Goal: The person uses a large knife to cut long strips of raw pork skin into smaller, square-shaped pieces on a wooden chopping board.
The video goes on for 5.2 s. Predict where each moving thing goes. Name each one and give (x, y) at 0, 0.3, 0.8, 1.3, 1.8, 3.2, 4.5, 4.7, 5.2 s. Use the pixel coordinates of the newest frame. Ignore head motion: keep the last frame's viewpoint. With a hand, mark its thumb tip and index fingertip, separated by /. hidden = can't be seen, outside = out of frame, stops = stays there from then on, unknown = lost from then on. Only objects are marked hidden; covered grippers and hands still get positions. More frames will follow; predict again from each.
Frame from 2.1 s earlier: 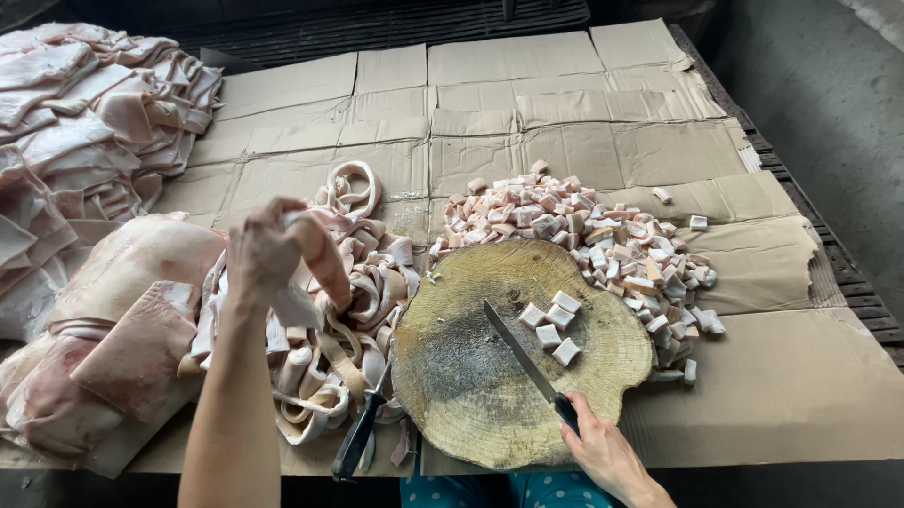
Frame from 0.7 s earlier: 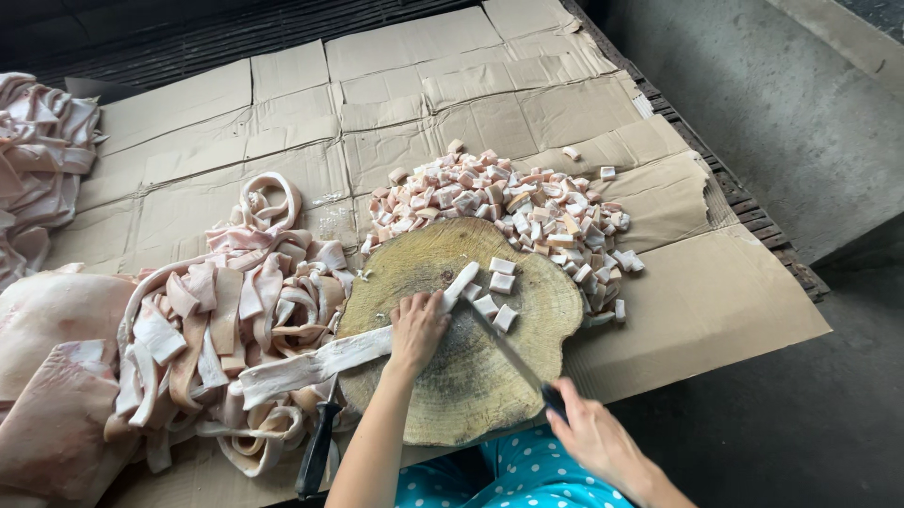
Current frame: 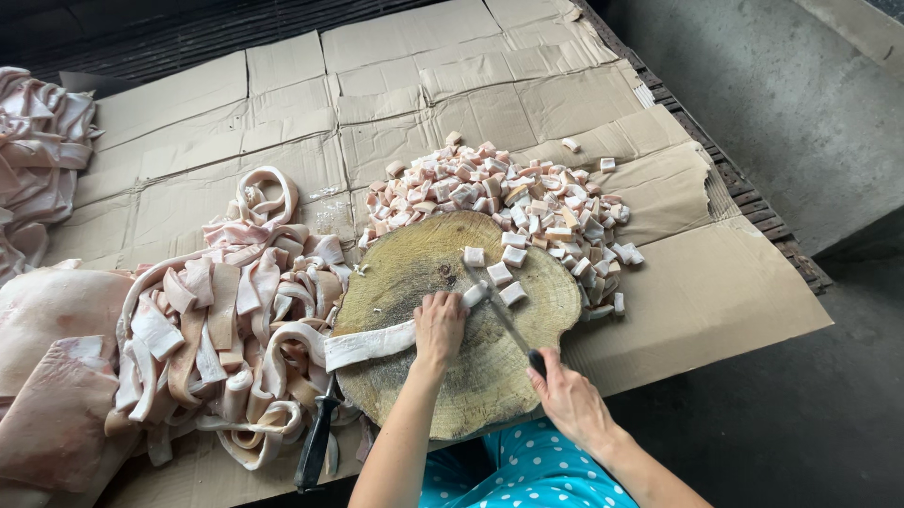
large black-handled knife: (516, 336) (511, 353) (482, 314) (499, 320) (491, 354) (517, 316) (493, 300) (492, 320) (493, 340)
long strip of pork skin: (401, 336) (398, 337) (397, 337) (392, 341) (379, 346) (390, 349) (381, 347) (376, 351) (370, 350)
left hand: (468, 309)/(458, 298) (454, 305)/(457, 302) (461, 307)/(462, 301) (441, 325)/(433, 301) (434, 314)/(438, 306) (464, 310)/(461, 291) (451, 310)/(451, 289) (445, 312)/(446, 297) (441, 309)/(446, 306)
right hand: (532, 370)/(542, 354) (529, 395)/(541, 374) (505, 352)/(517, 334) (518, 363)/(530, 348) (506, 385)/(519, 361) (533, 355)/(546, 345) (509, 336)/(522, 322) (514, 361)/(527, 346) (518, 382)/(528, 358)

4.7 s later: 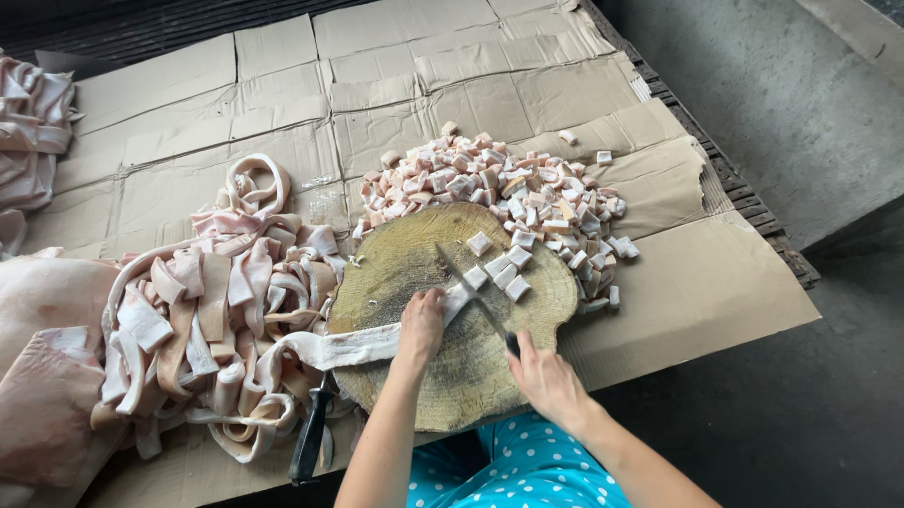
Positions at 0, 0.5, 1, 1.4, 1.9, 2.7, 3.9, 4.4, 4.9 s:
large black-handled knife: (487, 313) (487, 333) (457, 308) (486, 315) (510, 304) (485, 308) (485, 330) (460, 296) (498, 318)
left hand: (439, 306)/(441, 291) (436, 302)/(441, 299) (432, 305)/(434, 296) (425, 320)/(420, 314) (447, 303)/(459, 283) (446, 298)/(462, 283) (439, 302)/(445, 295) (445, 305)/(450, 298) (435, 311)/(433, 290)
right hand: (509, 354)/(522, 340) (512, 375)/(523, 351) (477, 338)/(486, 317) (517, 351)/(526, 334) (534, 353)/(545, 336) (511, 350)/(521, 332) (515, 373)/(524, 348) (489, 332)/(497, 316) (526, 360)/(536, 343)

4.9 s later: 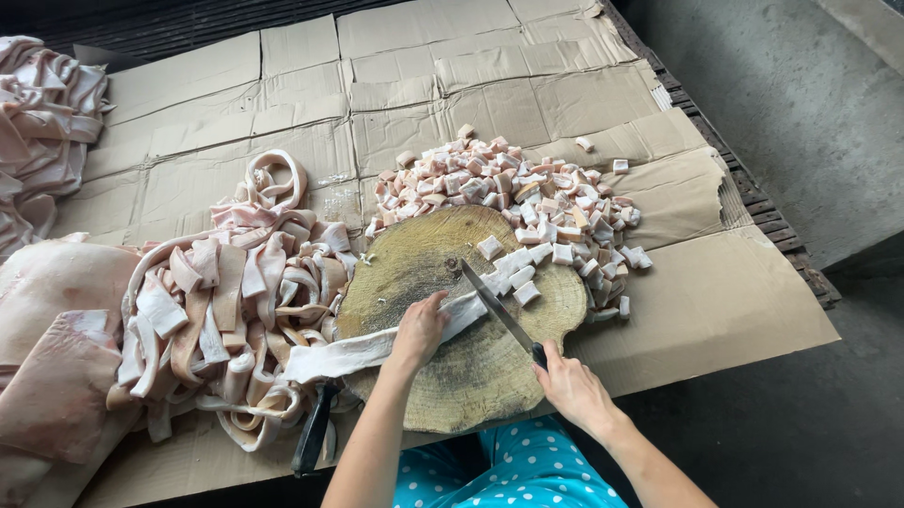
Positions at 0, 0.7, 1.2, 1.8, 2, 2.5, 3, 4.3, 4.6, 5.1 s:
large black-handled knife: (510, 323) (512, 350) (480, 308) (496, 312) (499, 320) (488, 335) (454, 291) (496, 342) (472, 317) (467, 289)
right hand: (536, 366)/(547, 350) (533, 390)/(545, 372) (508, 342)/(514, 320) (518, 349)/(530, 328) (521, 367)/(533, 347) (515, 381)/(524, 355) (491, 330)/(490, 305) (520, 385)/(530, 366) (503, 360)/(509, 334) (490, 332)/(500, 316)

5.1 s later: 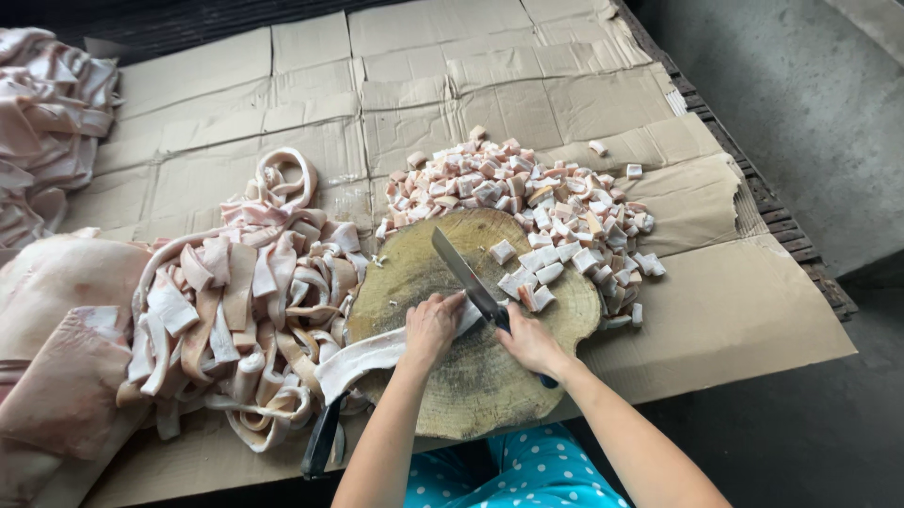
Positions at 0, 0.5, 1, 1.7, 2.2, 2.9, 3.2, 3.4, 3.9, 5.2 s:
large black-handled knife: (476, 289) (505, 317) (515, 353) (467, 294) (503, 316) (502, 349) (487, 333) (472, 315) (457, 295) (483, 303)
left hand: (457, 311)/(460, 296) (454, 307)/(460, 294) (453, 306)/(459, 298) (448, 308)/(457, 294) (447, 317)/(441, 301) (443, 311)/(450, 304) (445, 312)/(453, 304) (451, 310)/(456, 300) (445, 318)/(454, 302) (460, 295)/(464, 290)
right hand: (499, 333)/(509, 317) (528, 361)/(541, 343) (541, 397)/(551, 374) (502, 335)/(503, 318) (529, 357)/(538, 334) (525, 393)/(540, 381) (512, 381)/(526, 356) (497, 359)/(511, 338) (474, 330)/(488, 314) (505, 346)/(518, 328)

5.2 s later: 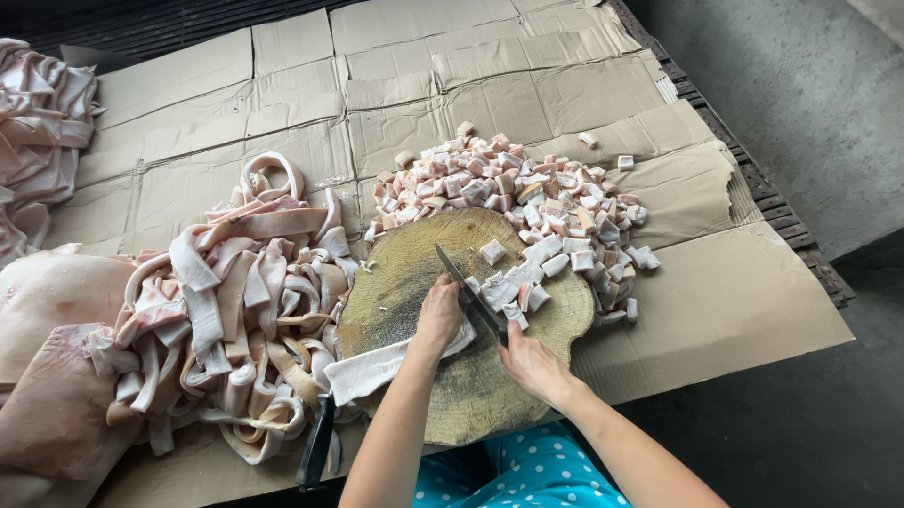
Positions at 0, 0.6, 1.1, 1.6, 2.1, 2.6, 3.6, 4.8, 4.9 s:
large black-handled knife: (479, 305) (501, 286) (489, 354) (490, 364) (456, 320) (440, 305) (507, 311) (458, 292) (461, 291)
left hand: (455, 297)/(459, 291) (461, 296)/(453, 271) (450, 343)/(436, 307) (448, 333)/(438, 320) (444, 337)/(440, 320) (440, 335)/(441, 313) (456, 332)/(467, 294) (452, 312)/(452, 298) (456, 312)/(452, 295)
right hand: (502, 347)/(515, 329) (510, 325)/(524, 318) (514, 398)/(527, 384) (515, 412)/(528, 388) (481, 363)/(493, 344) (467, 339)/(479, 320) (529, 355)/(540, 343) (483, 331)/(496, 316) (482, 326)/(496, 310)

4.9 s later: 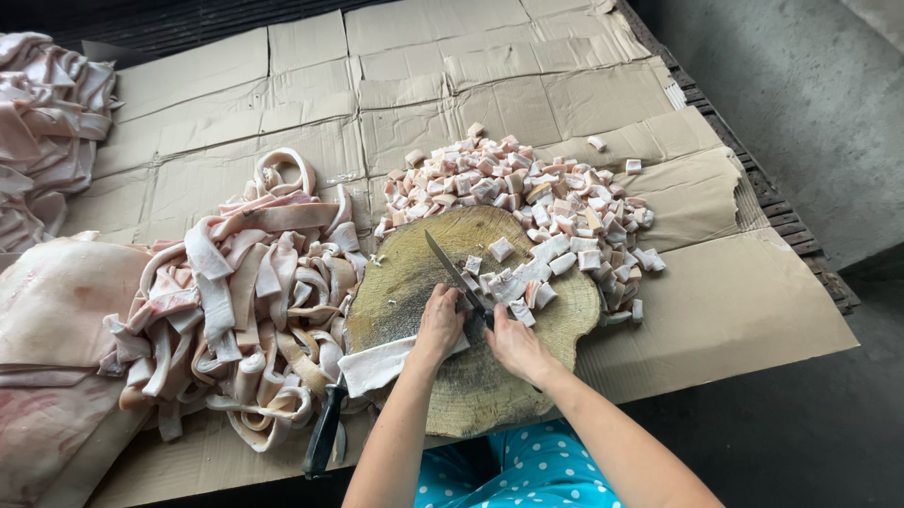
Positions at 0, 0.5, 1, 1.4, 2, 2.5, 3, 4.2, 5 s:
large black-handled knife: (468, 292) (512, 305) (519, 336) (506, 363) (477, 330) (474, 310) (524, 317) (478, 312) (499, 344)
long strip of pork skin: (401, 357) (405, 359) (429, 343) (418, 353) (415, 355) (415, 348) (408, 353) (406, 363) (420, 350)
left hand: (462, 313)/(459, 296) (449, 335)/(436, 301) (467, 343)/(449, 307) (463, 340)/(454, 306) (459, 317)/(454, 323) (460, 334)/(449, 317) (465, 320)/(484, 302) (463, 320)/(467, 309) (436, 368)/(410, 331)
right hand: (488, 327)/(502, 312) (526, 347)/(538, 337) (539, 380)/(554, 368) (532, 411)/(548, 393) (503, 377)/(517, 350) (496, 352)/(508, 336) (545, 372)/(555, 365) (504, 353)/(516, 338) (523, 382)/(537, 368)

